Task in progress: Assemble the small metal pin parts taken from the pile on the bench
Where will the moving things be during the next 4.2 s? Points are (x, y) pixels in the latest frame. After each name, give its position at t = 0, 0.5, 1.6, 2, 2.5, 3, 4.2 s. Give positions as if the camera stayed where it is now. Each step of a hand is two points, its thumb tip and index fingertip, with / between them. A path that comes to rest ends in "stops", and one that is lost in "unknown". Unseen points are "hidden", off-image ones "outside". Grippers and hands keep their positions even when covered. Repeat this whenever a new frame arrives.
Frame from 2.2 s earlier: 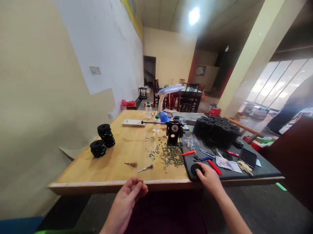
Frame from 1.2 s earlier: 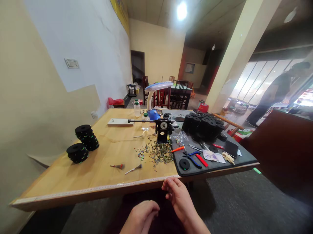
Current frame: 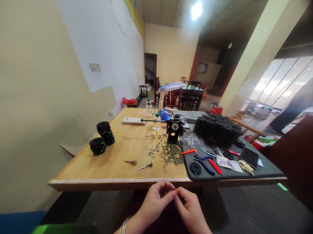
orange-headed needle tool: (131, 162) (131, 162) (142, 182) (158, 197) (160, 202) (155, 202) (156, 201)
left hand: (174, 192)/(173, 191) (159, 183)/(158, 188) (145, 187)/(143, 183) (162, 201)/(158, 202) (165, 206)/(160, 207) (165, 204)/(162, 206) (166, 204)/(162, 209)
right hand: (172, 193)/(172, 202) (165, 199)/(169, 208) (166, 196)/(167, 203) (162, 196)/(164, 204) (162, 198)/(165, 206) stops

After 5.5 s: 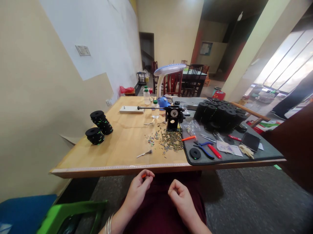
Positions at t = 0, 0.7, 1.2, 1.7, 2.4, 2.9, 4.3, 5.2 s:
orange-headed needle tool: (146, 177) (151, 184) (151, 186) (140, 169) (129, 151) stops
gray-headed tool with white stem: (145, 153) (145, 153) (145, 153) (145, 153) (150, 157) (162, 188) (160, 187) (158, 184)
left hand: (155, 177)/(154, 178) (164, 184)/(161, 188) (161, 185)/(161, 190) (133, 152)/(132, 149) (152, 159)/(150, 162) (166, 186)/(161, 186) (168, 185)/(164, 187) (164, 182)/(162, 185)
right hand: (170, 191)/(172, 195) (165, 190)/(166, 193) (160, 187)/(163, 190) (168, 180)/(171, 186) (172, 179)/(173, 185) (166, 180)/(168, 185) (166, 180)/(168, 186) (165, 182)/(168, 190)

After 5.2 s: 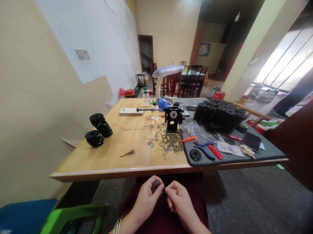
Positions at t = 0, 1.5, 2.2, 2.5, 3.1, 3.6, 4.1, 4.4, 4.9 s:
gray-headed tool with white stem: (158, 187) (158, 190) (148, 181) (148, 192) (153, 185) (147, 160) (144, 153) stops
left hand: (164, 184)/(162, 187) (168, 190)/(167, 195) (158, 177)/(158, 178) (163, 188)/(162, 189) (164, 183)/(163, 190) (148, 160)/(149, 163) (164, 159)/(166, 160) (166, 162)/(167, 165) (168, 182)/(164, 181)
right hand: (165, 185)/(169, 193) (168, 182)/(171, 189) (169, 196)/(173, 198) (167, 189)/(172, 195) (164, 184)/(162, 183) (169, 181)/(173, 187) (175, 178)/(176, 185) (176, 178)/(175, 184) (166, 185)/(170, 192)

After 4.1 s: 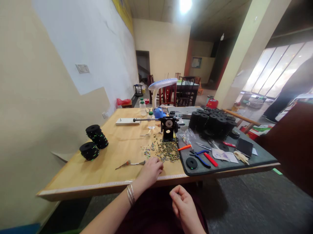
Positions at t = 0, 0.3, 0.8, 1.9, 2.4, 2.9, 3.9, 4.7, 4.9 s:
left hand: (160, 169)/(163, 170) (162, 172)/(163, 176) (164, 193)/(160, 193) (164, 193)/(160, 193) (163, 195)/(162, 192) (162, 198)/(164, 196) (138, 186)/(134, 191) (158, 197)/(159, 207) (155, 195)/(156, 204)
right hand: (171, 189)/(173, 196) (172, 188)/(172, 195) (162, 197)/(166, 204) (161, 196)/(166, 205) (162, 195)/(165, 203) (164, 198)/(166, 207) (175, 192)/(173, 196) (161, 202)/(157, 195) (157, 202)/(159, 209)

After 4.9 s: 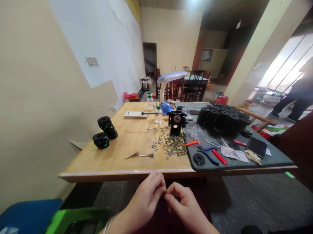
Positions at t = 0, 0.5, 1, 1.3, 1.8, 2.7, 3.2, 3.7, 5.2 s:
gray-headed tool with white stem: (148, 155) (148, 155) (150, 155) (159, 174) (167, 194) (165, 192) (163, 188) (163, 188) (166, 190)
left hand: (164, 186)/(165, 195) (152, 163)/(151, 168) (149, 155)/(152, 156) (161, 172)/(158, 173) (173, 191)/(167, 194) (172, 190)/(169, 193) (172, 188)/(168, 191) (172, 189)/(168, 191) (173, 193)/(169, 196)
right hand: (165, 193)/(167, 199) (180, 179)/(183, 186) (177, 182)/(179, 189) (175, 183)/(177, 190) (171, 185)/(173, 192) (172, 186)/(173, 194) (170, 189)/(173, 199) (170, 188)/(173, 197) (173, 184)/(175, 192)

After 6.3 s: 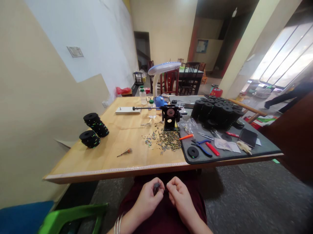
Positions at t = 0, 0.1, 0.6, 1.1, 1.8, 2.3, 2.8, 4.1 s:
gray-headed tool with white stem: (156, 188) (157, 187) (154, 185) (150, 185) (154, 176) (163, 181) (163, 183) (145, 152)
left hand: (163, 190)/(163, 192) (164, 189)/(163, 192) (163, 182)/(162, 184) (160, 181)/(160, 183) (165, 176)/(163, 181) (175, 184)/(175, 180) (175, 182)/(174, 185) (143, 155)/(148, 152)
right hand: (167, 181)/(170, 189) (166, 182)/(170, 189) (166, 195)/(169, 196) (168, 186)/(172, 190) (163, 179)/(163, 180) (175, 167)/(176, 171) (195, 158)/(197, 162) (184, 169)/(185, 173)

